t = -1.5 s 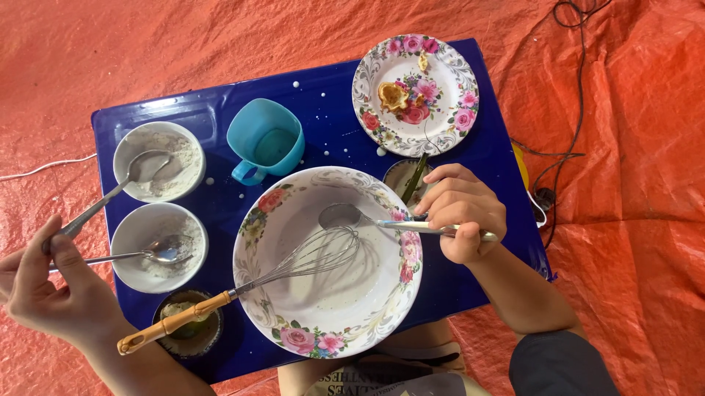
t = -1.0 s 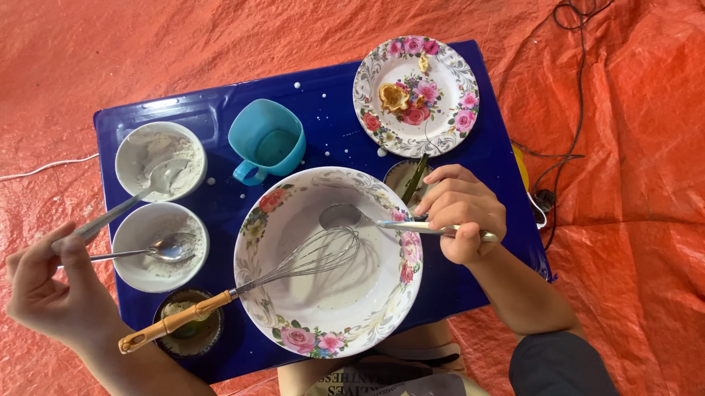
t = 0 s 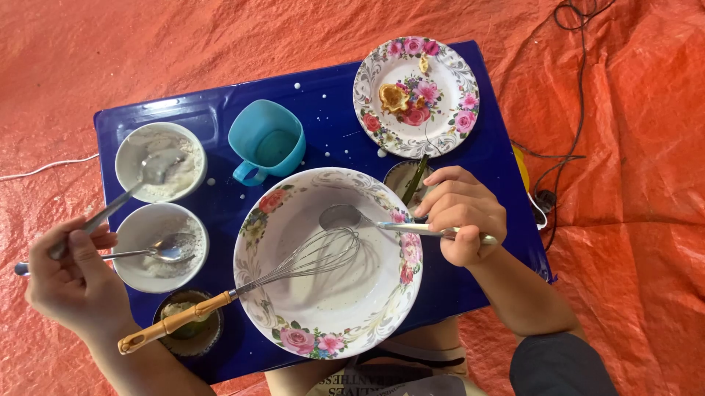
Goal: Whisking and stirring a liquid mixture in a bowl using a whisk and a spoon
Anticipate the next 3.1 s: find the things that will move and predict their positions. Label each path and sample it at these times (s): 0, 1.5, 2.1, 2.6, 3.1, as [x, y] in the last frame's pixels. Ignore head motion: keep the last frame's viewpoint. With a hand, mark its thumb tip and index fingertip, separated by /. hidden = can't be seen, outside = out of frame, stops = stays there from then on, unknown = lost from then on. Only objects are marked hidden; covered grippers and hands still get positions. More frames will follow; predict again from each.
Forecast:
long metal spoon: [118, 202] [100, 216] [100, 215] [100, 216] [90, 212]
left hand: [72, 231]/[78, 223] [40, 246]/[55, 238] [40, 243]/[56, 237] [37, 244]/[53, 237] [28, 248]/[46, 238]

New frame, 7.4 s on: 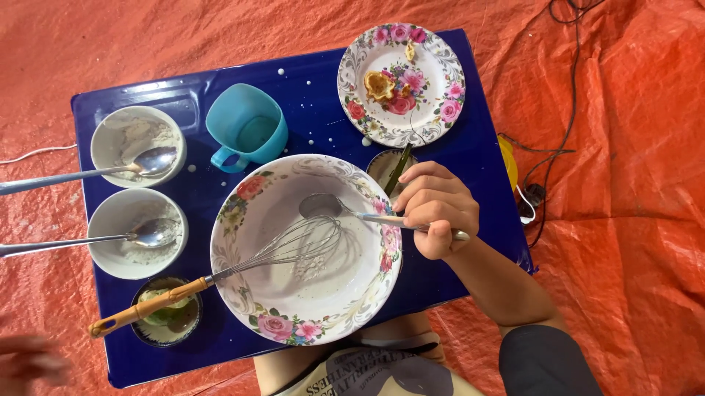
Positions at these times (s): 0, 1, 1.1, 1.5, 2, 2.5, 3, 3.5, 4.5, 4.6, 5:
wire whisk with wooden handle: [220, 275] [263, 299] [242, 313] [220, 325] [230, 321] [246, 303] [211, 302] [200, 296] [229, 282] [245, 265] [255, 279]
metal ladle: [382, 219] [384, 219] [386, 219] [384, 217] [383, 215] [382, 214] [383, 214] [384, 213] [375, 193] stops
left hand: outside/[10, 320] [227, 345]/[239, 319] [208, 368]/[221, 380] [93, 382]/[145, 368] [117, 381]/[172, 360] [156, 329]/[203, 334] [92, 353]/[129, 346] [78, 369]/[125, 345] [136, 316]/[169, 314] [167, 305]/[200, 301] [173, 308]/[209, 304]
right hand: [442, 224]/[411, 224] [443, 227]/[414, 224] [444, 227]/[414, 224] [442, 226]/[412, 224] [440, 224]/[412, 222] [444, 223]/[413, 221] [446, 226]/[414, 221] [447, 224]/[415, 220] [476, 219]/[419, 200] [469, 218]/[416, 201] [466, 217]/[411, 201]

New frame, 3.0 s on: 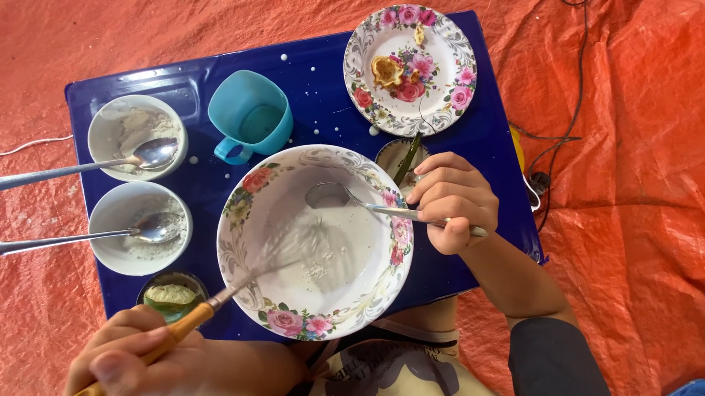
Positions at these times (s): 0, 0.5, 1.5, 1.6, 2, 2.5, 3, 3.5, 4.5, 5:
wire whisk with wooden handle: [215, 303] [203, 297] [232, 281] [249, 265] [259, 279] [225, 291] [206, 310] [221, 316] [225, 305] [224, 287]
metal ladle: [392, 210] [394, 209] [384, 188] [383, 189] [384, 190] [383, 192] [382, 192] [382, 194] [370, 205] [379, 202]
left hand: [92, 360]/[131, 350] [78, 375]/[126, 348] [137, 320]/[171, 316] [169, 309]/[203, 302] [175, 311]/[213, 305] [118, 338]/[164, 331] [88, 359]/[141, 341] [114, 357]/[169, 339] [125, 359]/[170, 334] [124, 344]/[157, 326]
right hand: [461, 223]/[424, 217] [462, 222]/[425, 216] [492, 216]/[429, 195] [485, 214]/[426, 196] [482, 214]/[421, 196] [483, 206]/[421, 192] [478, 201]/[416, 190] [445, 201]/[407, 196] [446, 212]/[400, 211] [461, 202]/[413, 206]

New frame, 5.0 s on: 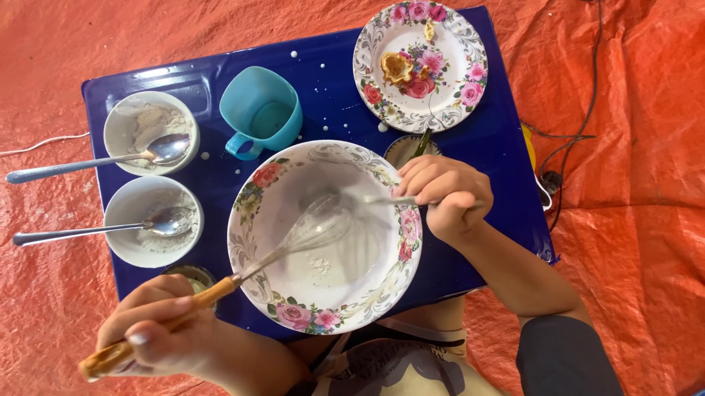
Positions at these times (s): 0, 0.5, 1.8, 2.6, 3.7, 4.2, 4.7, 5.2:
wire whisk with wooden handle: [231, 283] [256, 300] [260, 283] [236, 283] [259, 263] [240, 286] [264, 276] [247, 276]
metal ladle: [386, 200] [373, 204] [366, 205] [386, 190] [378, 191] [385, 193] [376, 189] [399, 188]
left hand: [134, 336]/[166, 320] [263, 292]/[241, 318] [251, 270]/[254, 291] [193, 260]/[216, 279] [246, 266]/[252, 277] [202, 264]/[221, 282] [245, 281]/[250, 295] [207, 267]/[233, 277]
right hand: [468, 200]/[420, 205] [438, 213]/[406, 213] [425, 174]/[401, 197] [451, 174]/[424, 199] [442, 189]/[415, 199] [456, 183]/[426, 199] [438, 176]/[413, 192] [476, 162]/[440, 189]

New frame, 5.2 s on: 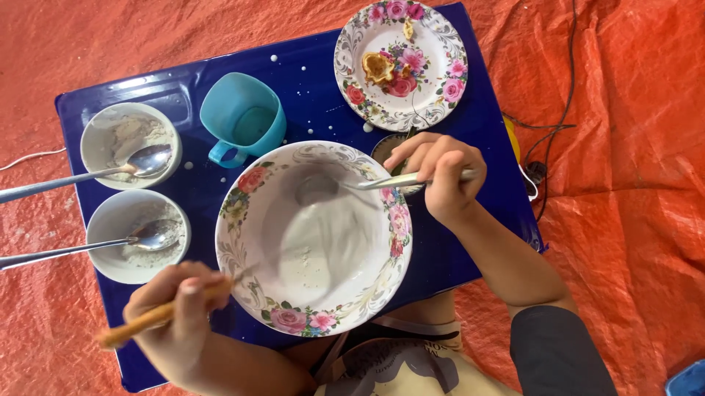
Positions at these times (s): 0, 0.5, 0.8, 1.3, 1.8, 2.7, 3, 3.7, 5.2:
wire whisk with wooden handle: [235, 280] [242, 288] [242, 279] [210, 292] [201, 317] [196, 291] [218, 289] [228, 290] [220, 279]
metal ladle: [383, 183] [360, 188] [364, 187] [379, 190] [375, 185] [361, 181] [362, 178] [354, 182] [350, 185]
left hand: [192, 274]/[221, 282] [209, 279]/[230, 301] [208, 274]/[231, 291] [135, 280]/[168, 304] [121, 308]/[148, 335] [122, 303]/[149, 325] [172, 290]/[195, 306] [177, 271]/[205, 294] [166, 268]/[196, 289]
right hand: [456, 152]/[424, 181] [421, 182]/[399, 193] [426, 182]/[399, 192] [445, 154]/[415, 184] [436, 163]/[411, 188] [426, 154]/[404, 180] [430, 151]/[402, 175] [412, 157]/[388, 178] [369, 169]/[361, 179]

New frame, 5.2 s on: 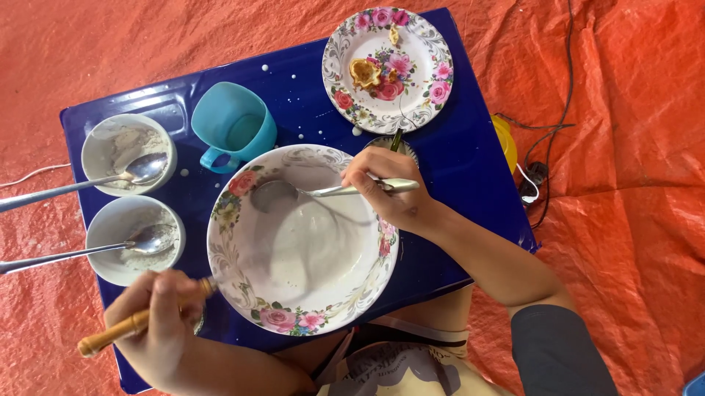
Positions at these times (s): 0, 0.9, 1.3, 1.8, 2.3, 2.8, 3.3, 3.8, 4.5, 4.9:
wire whisk with wooden handle: [213, 284] [194, 333] [205, 305] [224, 290] [239, 287] [251, 288] stops
metal ladle: [336, 190] [342, 193] [340, 208] [342, 207] [337, 186] [334, 180] stops
turquoise plastic mug: [233, 123] [233, 123] [233, 123] [233, 123] [233, 123] [233, 123] [233, 123] [233, 123] [210, 147] [206, 164]
left hand: [161, 274]/[191, 294] [107, 346]/[154, 354] [128, 331]/[163, 329] [171, 286]/[197, 295] [200, 282]/[194, 292] [241, 330]/[235, 333] unknown
right hand: [353, 174]/[348, 184] [383, 188]/[363, 203] [377, 196]/[359, 212] [376, 196]/[361, 213] [358, 155]/[356, 181] [363, 138]/[350, 157] stops

